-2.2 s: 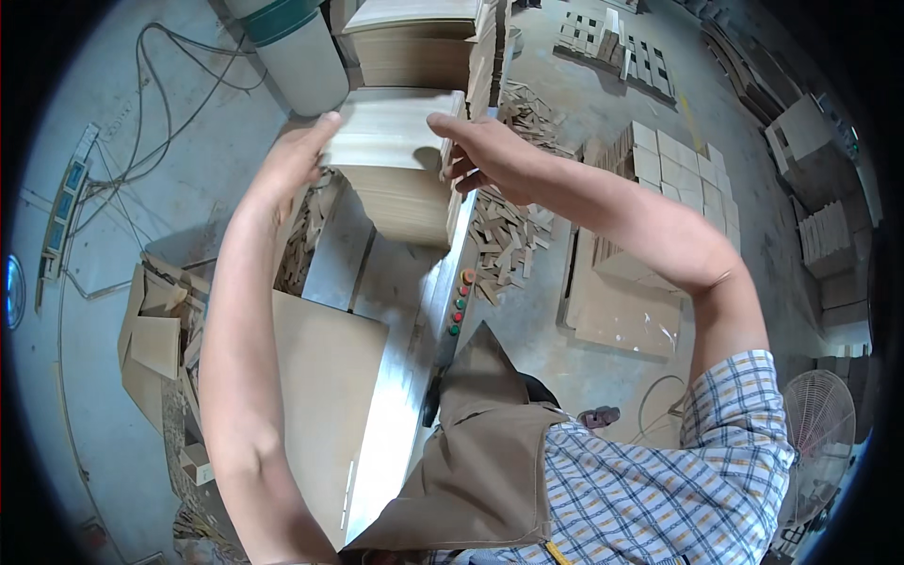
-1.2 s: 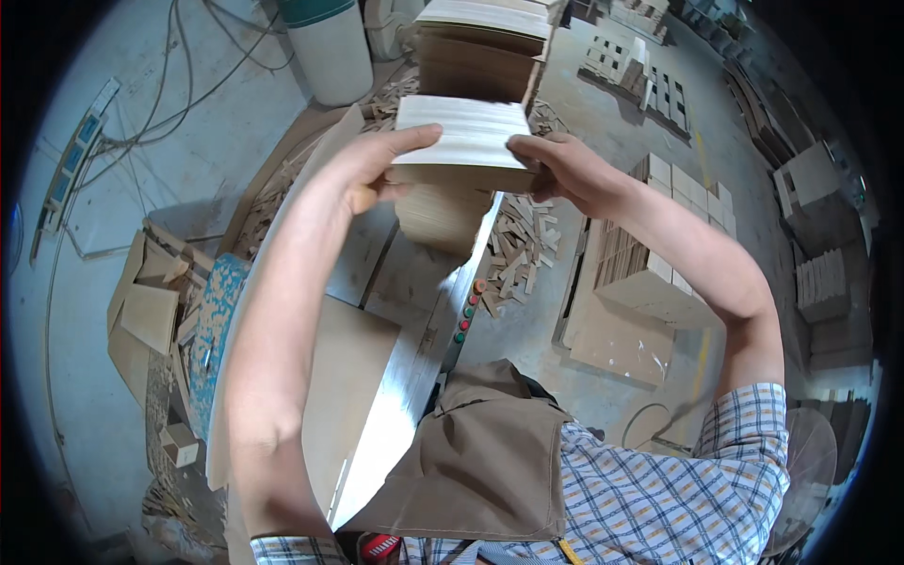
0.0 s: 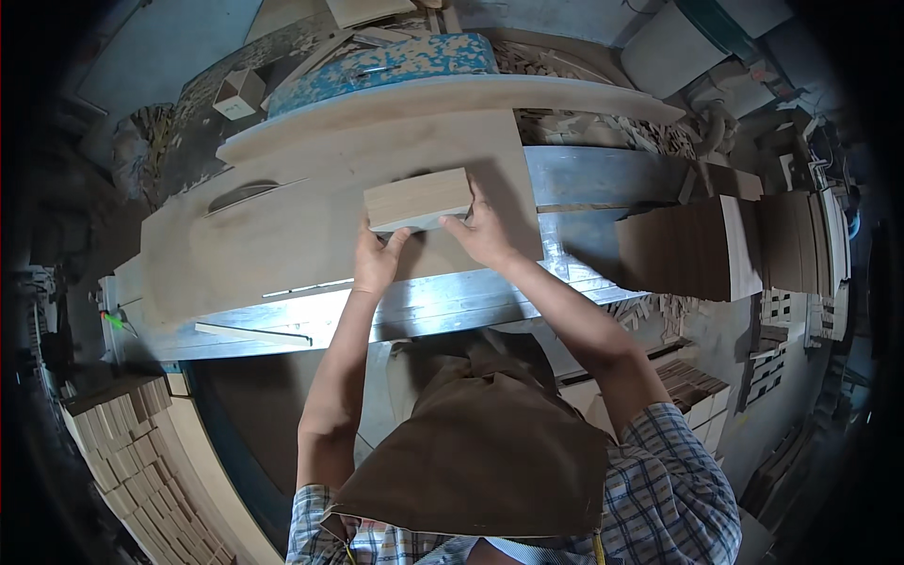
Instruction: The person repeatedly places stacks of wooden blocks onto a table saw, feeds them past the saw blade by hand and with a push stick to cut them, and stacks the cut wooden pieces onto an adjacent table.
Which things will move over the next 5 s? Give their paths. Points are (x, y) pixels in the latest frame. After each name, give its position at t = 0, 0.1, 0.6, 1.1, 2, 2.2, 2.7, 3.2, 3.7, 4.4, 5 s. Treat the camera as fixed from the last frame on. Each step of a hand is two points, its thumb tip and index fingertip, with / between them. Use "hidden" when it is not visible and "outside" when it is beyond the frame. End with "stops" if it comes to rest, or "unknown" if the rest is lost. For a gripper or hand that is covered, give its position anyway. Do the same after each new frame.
stack of thin wooden boards: (418, 201) (420, 203) (421, 204) (419, 205) (363, 174) (348, 169) (345, 156) (341, 159) (338, 155) stops
left hand: (408, 230)/(377, 202) (410, 232)/(381, 204) (412, 232)/(382, 205) (409, 231)/(383, 208) (330, 202)/(344, 220) (332, 180)/(352, 199) (334, 169)/(347, 195) (337, 169)/(354, 182) (322, 180)/(303, 190) (328, 174)/(335, 187) (335, 170)/(341, 186)
right hand: (444, 218)/(466, 172) (447, 221)/(468, 174) (450, 225)/(471, 178) (445, 224)/(467, 181) (376, 163)/(380, 170) (356, 152)/(364, 159) (356, 153)/(385, 153) (363, 145)/(385, 156) (360, 151)/(377, 161) (353, 153)/(366, 160) (378, 143)/(355, 130)

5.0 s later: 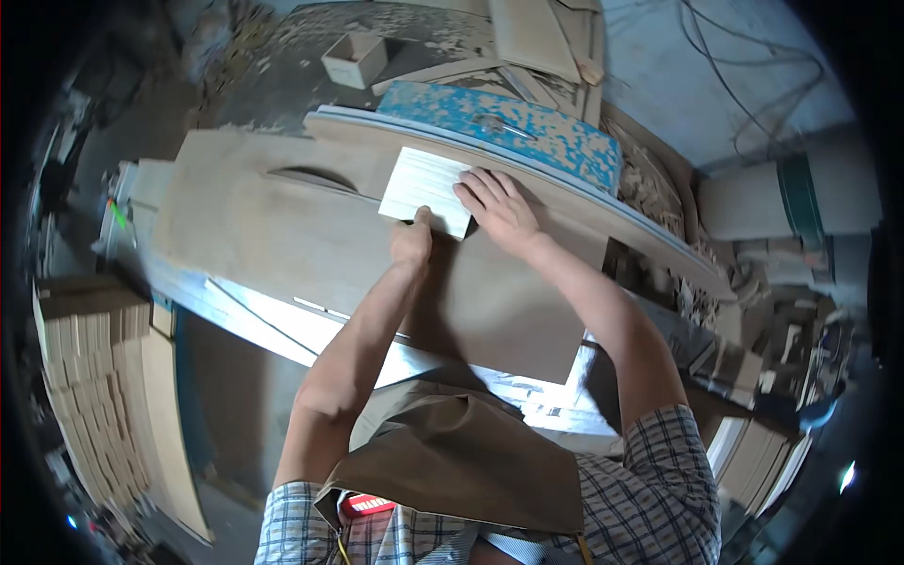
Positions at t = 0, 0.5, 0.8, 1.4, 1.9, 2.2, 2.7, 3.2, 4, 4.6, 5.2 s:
stack of thin wooden boards: (428, 192) (427, 194) (431, 192) (428, 191) (429, 193) (427, 194) (407, 185) (374, 179) (340, 172) (309, 162) (223, 152)
left hand: (423, 206)/(418, 219) (439, 232)/(401, 224) (460, 226)/(403, 217) (461, 225)/(406, 217) (455, 226)/(406, 216) (455, 228)/(405, 217) (444, 222)/(391, 210) (405, 213)/(358, 198) (368, 211)/(334, 198) (317, 252)/(306, 238) (257, 293)/(250, 283)
right hand: (480, 209)/(466, 183) (468, 193)/(444, 177) (476, 190)/(450, 174) (478, 192)/(452, 178) (473, 186)/(446, 173) unknown

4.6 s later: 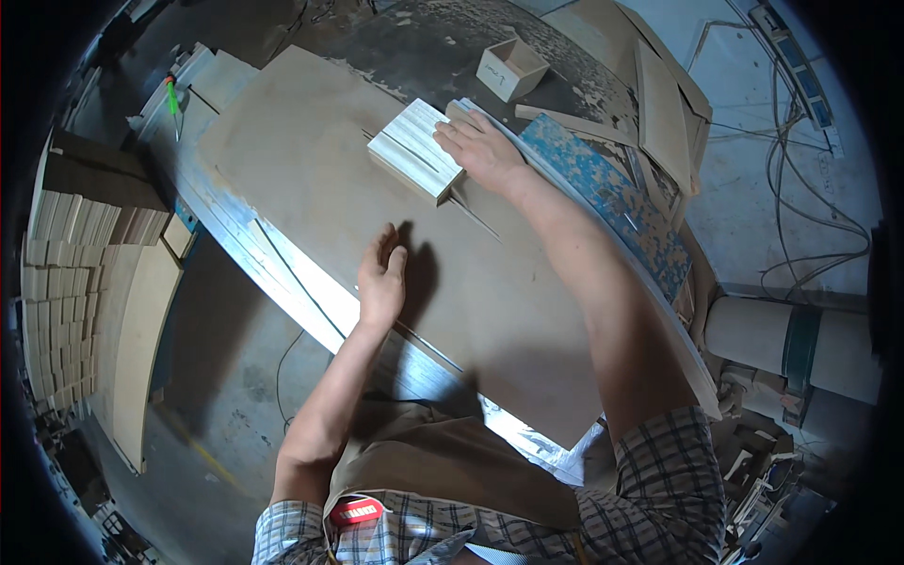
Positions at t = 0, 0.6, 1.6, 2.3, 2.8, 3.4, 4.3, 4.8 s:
stack of thin wooden boards: (421, 147) (326, 86) (274, 154) (215, 328) (148, 425) hidden (48, 418) (50, 412)
wooden push stick: (298, 280) (298, 280) hidden hidden hidden hidden hidden (329, 293)
left hand: (398, 248)/(387, 226) (307, 262)/(301, 245) (246, 166)/(253, 178) (215, 359)/(231, 344) (165, 440)/(172, 426) (52, 414)/(56, 407) (60, 429)/(64, 418) (209, 408)/(210, 398)
right hand: (464, 152)/(437, 132) (346, 85)/(329, 81) (257, 149)/(289, 144) (210, 337)/(224, 329) (167, 418)/(177, 410) (203, 411)/(207, 413) (222, 381)/(230, 375) (348, 325)/(358, 318)

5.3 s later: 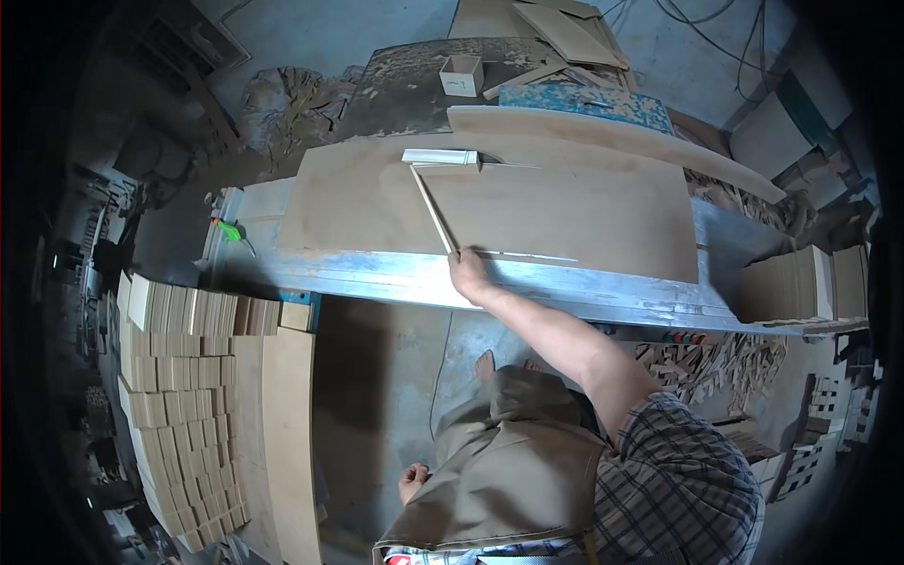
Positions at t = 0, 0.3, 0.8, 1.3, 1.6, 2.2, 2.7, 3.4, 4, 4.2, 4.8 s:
stack of thin wooden boards: (816, 282) (816, 282) (816, 282) (816, 282) (816, 282) (816, 282) (820, 283) (824, 289) (823, 292) (825, 298) (681, 250)
wooden push stick: (435, 215) (519, 222) (594, 231) (443, 258) stops
bundle of narrow wooden offcuts: (441, 160) (523, 159) hidden hidden hidden hidden hidden hidden hidden hidden hidden
left hand: (422, 464)/(421, 463) (405, 428)/(404, 427) (408, 390)/(409, 388) (413, 394)/(414, 390) (422, 397)/(422, 392) (607, 283)/(605, 280) (812, 257)/(796, 238) (815, 271)/(807, 257) (820, 275)/(802, 263) (822, 274)/(811, 275) (654, 260)/(641, 237)
right hand: (453, 251)/(456, 255) (537, 270)/(534, 276) (598, 290)/(601, 285) (509, 308)/(505, 290) (491, 297)/(486, 280) (739, 301)/(739, 296) (812, 306)/(796, 311) (812, 308)/(797, 313) (814, 319)/(802, 321) (816, 325)/(804, 326) (688, 260)/(685, 245)

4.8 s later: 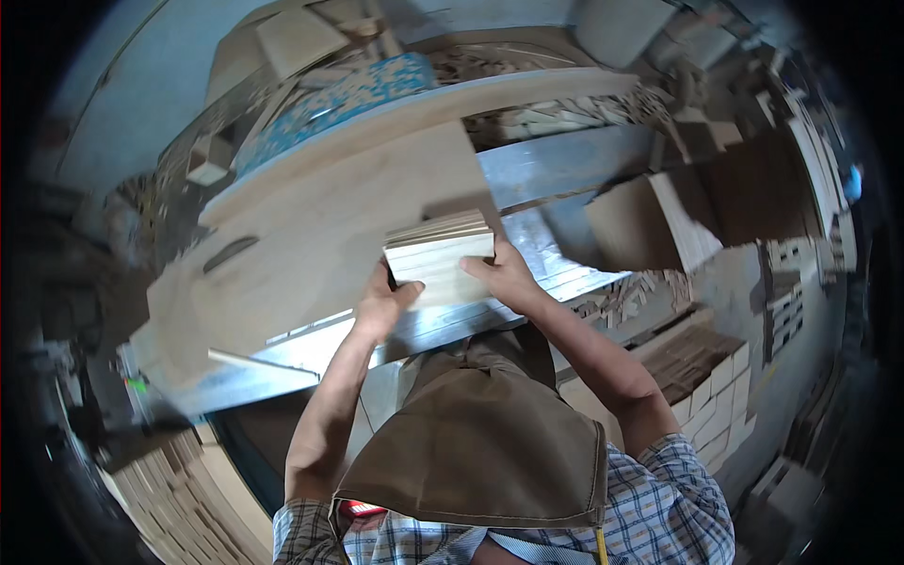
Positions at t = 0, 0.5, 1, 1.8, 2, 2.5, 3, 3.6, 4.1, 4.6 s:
stack of thin wooden boards: (441, 261) (384, 249) (382, 251) (352, 275) (336, 273) (302, 214) (304, 205) (292, 203) (296, 199) (282, 212)
left hand: (421, 280)/(408, 253) (380, 278)/(346, 251) (384, 276)/(350, 250) (345, 284)/(339, 264) (314, 271)/(330, 265) (303, 232)/(332, 242) (309, 224)/(330, 232) (295, 223)/(314, 231) (300, 221)/(313, 236) (305, 223)/(303, 237)
right hand: (467, 261)/(466, 235) (422, 259)/(431, 208) (417, 266)/(426, 215) (382, 259)/(393, 223) (361, 257)/(379, 246) (323, 198)/(332, 202) (317, 204)/(347, 196) (310, 198)/(333, 194) (338, 200)/(340, 182) (310, 186)/(287, 193)

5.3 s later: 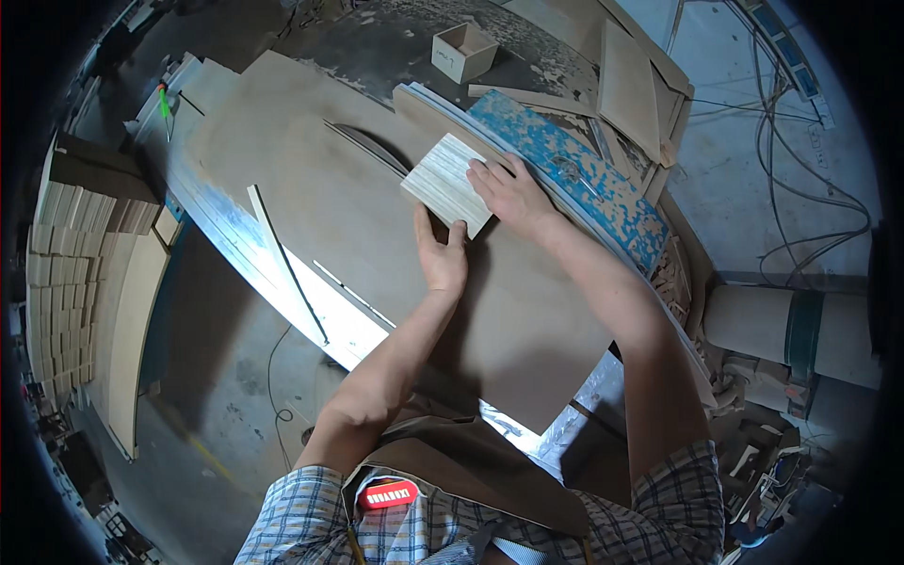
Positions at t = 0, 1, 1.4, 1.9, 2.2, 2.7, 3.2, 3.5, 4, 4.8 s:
stack of thin wooden boards: (452, 185) (414, 161) (402, 154) (386, 139) (362, 121) (286, 80) (223, 153) (249, 136) (207, 165) (200, 374)
left hand: (455, 224)/(418, 202) (420, 193)/(386, 178) (408, 186)/(375, 170) (380, 168)/(354, 161) (321, 209)/(311, 199) (260, 236)/(253, 223) (223, 155)/(231, 170) (237, 152)/(243, 167) (192, 171)/(207, 172) (192, 390)/(204, 374)
right hand: (492, 193)/(472, 170) (457, 166)/(434, 144) (446, 158)/(422, 136) (426, 141)/(402, 123) (401, 123)/(374, 106) (310, 79)/(295, 75) (231, 139)/(232, 131) (238, 142)/(259, 140) (201, 155)/(235, 144) (199, 377)/(209, 366)

